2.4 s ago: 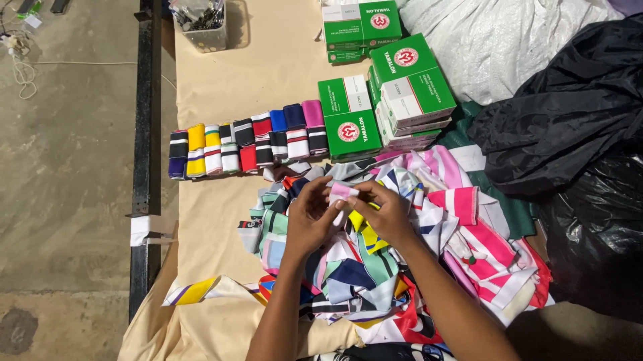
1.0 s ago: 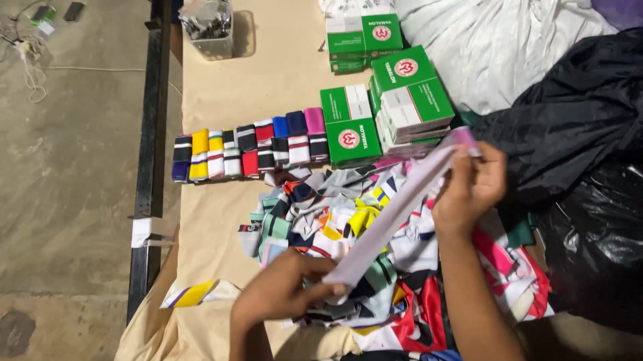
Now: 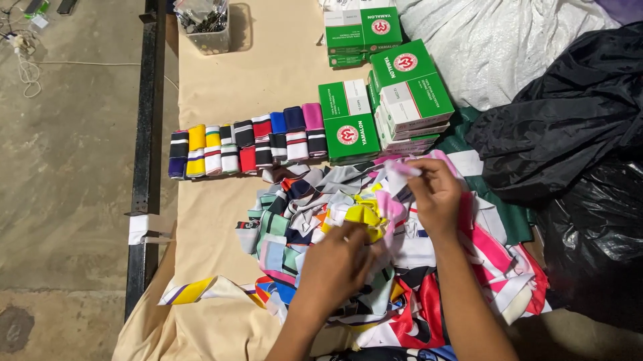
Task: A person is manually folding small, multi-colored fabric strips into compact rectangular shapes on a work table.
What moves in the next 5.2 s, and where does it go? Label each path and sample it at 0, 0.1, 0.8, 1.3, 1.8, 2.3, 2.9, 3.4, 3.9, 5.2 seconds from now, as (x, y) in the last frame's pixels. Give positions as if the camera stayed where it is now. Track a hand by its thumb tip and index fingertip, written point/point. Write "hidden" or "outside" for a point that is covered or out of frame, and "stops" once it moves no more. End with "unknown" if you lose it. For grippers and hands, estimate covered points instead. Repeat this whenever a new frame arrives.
pink and white fabric strip: (402, 170) (387, 181) (356, 192) (355, 193) (358, 203) (358, 203) (357, 194) (351, 194) (357, 204) (352, 196)
left hand: (377, 249)/(367, 241) (369, 227)/(355, 210) (354, 198)/(353, 196) (354, 200)/(354, 193) (349, 204)/(350, 193) (347, 203)/(349, 192) (350, 202)/(348, 195) (352, 203)/(345, 197) (337, 203)/(346, 196) (353, 201)/(345, 173)
right hand: (408, 173)/(411, 167) (392, 184)/(394, 174) (366, 193)/(362, 192) (364, 196)/(360, 189) (372, 198)/(363, 191) (376, 200)/(362, 197) (364, 201)/(359, 190) (360, 198)/(356, 192) (373, 200)/(362, 196) (360, 199)/(356, 180)

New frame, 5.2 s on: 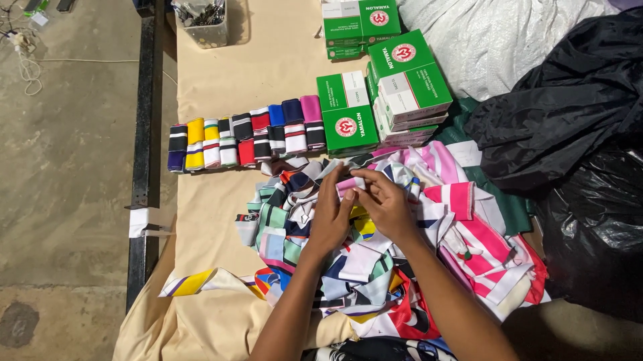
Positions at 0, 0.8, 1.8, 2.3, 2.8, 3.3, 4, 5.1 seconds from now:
left hand: (350, 191)/(343, 164) (348, 187)/(350, 187) (346, 199)/(347, 185) (349, 195)/(347, 181) (349, 192)/(347, 183) (345, 192)/(343, 185) (341, 189)/(346, 178) (349, 191)/(347, 194)
right hand: (357, 190)/(354, 171) (358, 187)/(360, 167) (362, 191)/(358, 184) (364, 189)/(356, 183) (370, 186)/(356, 185) (364, 191)/(364, 167) (363, 190)/(357, 180) (356, 189)/(354, 185)

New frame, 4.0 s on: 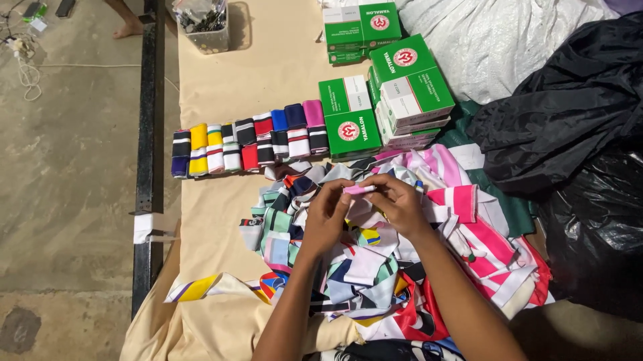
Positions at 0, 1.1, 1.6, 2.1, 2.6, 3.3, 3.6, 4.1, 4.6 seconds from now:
pink and white fabric strip: (359, 192) (355, 193) (354, 194) (355, 195) (352, 193) (360, 201) (355, 193) (343, 189) (341, 183)
left hand: (348, 193)/(352, 182) (355, 195)/(353, 198) (354, 195)/(352, 193) (353, 194)/(353, 193) (346, 191)/(344, 186) (345, 191)/(351, 190) (352, 194)/(349, 189) (345, 189)/(342, 187) (345, 184)/(342, 179)
right hand: (368, 194)/(363, 185) (362, 193)/(359, 189) (362, 197)/(359, 188) (360, 196)/(359, 189) (361, 199)/(357, 194) (376, 198)/(363, 188) (365, 195)/(359, 185) (365, 213)/(357, 212) unknown

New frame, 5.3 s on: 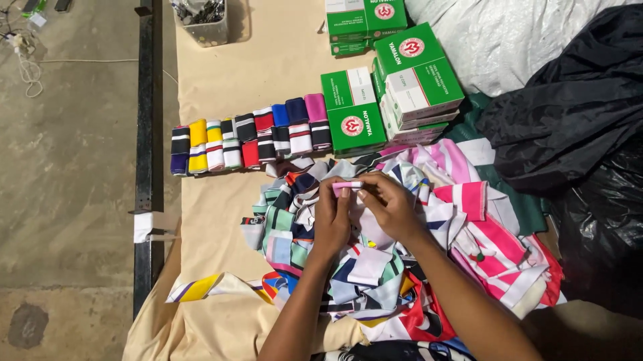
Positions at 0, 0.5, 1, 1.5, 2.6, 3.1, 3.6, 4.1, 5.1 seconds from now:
pink and white fabric strip: (348, 188) (355, 188) (355, 193) (356, 193) (358, 190) (358, 188) (360, 199) (357, 190) (354, 199)
left hand: (343, 187)/(345, 183) (352, 194)/(351, 186) (350, 197)/(350, 185) (353, 197)/(351, 187) (357, 196)/(355, 191) (353, 196)/(351, 186) (342, 192)/(351, 182) (351, 192)/(351, 186) (346, 202)/(350, 189)
right hand: (360, 190)/(354, 180) (362, 192)/(358, 178) (366, 190)/(361, 182) (365, 192)/(359, 182) (362, 191)/(359, 182) (364, 193)/(360, 183) (376, 194)/(362, 185) (365, 191)/(360, 185) (366, 193)/(360, 188)

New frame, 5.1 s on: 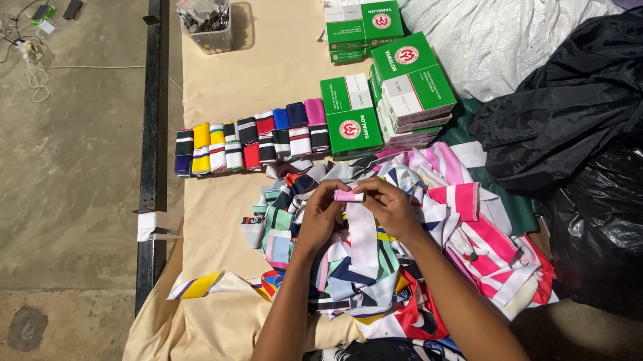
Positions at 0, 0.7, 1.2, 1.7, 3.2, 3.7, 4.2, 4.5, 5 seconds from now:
left hand: (342, 202)/(347, 188) (346, 191)/(349, 187) (350, 190)/(348, 176) (353, 193)/(346, 177) (350, 193)/(348, 186) (352, 195)/(349, 188) (346, 197)/(345, 187) (336, 195)/(347, 190) (355, 194)/(352, 189)
right hand: (361, 193)/(356, 187) (368, 192)/(359, 188) (360, 189)/(352, 176) (361, 190)/(353, 176) (359, 193)/(357, 186) (360, 192)/(353, 188) (364, 191)/(357, 183) (369, 189)/(357, 185) (363, 191)/(361, 175)

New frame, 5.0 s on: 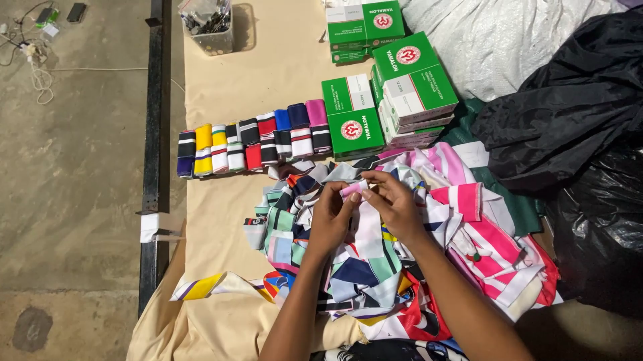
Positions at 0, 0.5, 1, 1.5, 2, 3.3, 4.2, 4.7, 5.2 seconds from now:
right hand: (364, 193)/(362, 176) (364, 188)/(351, 175) (364, 193)/(359, 184) (363, 198)/(358, 187) (377, 198)/(361, 189) (361, 195)/(357, 188) (361, 195)/(358, 189) (364, 195)/(360, 186) (367, 197)/(359, 187)

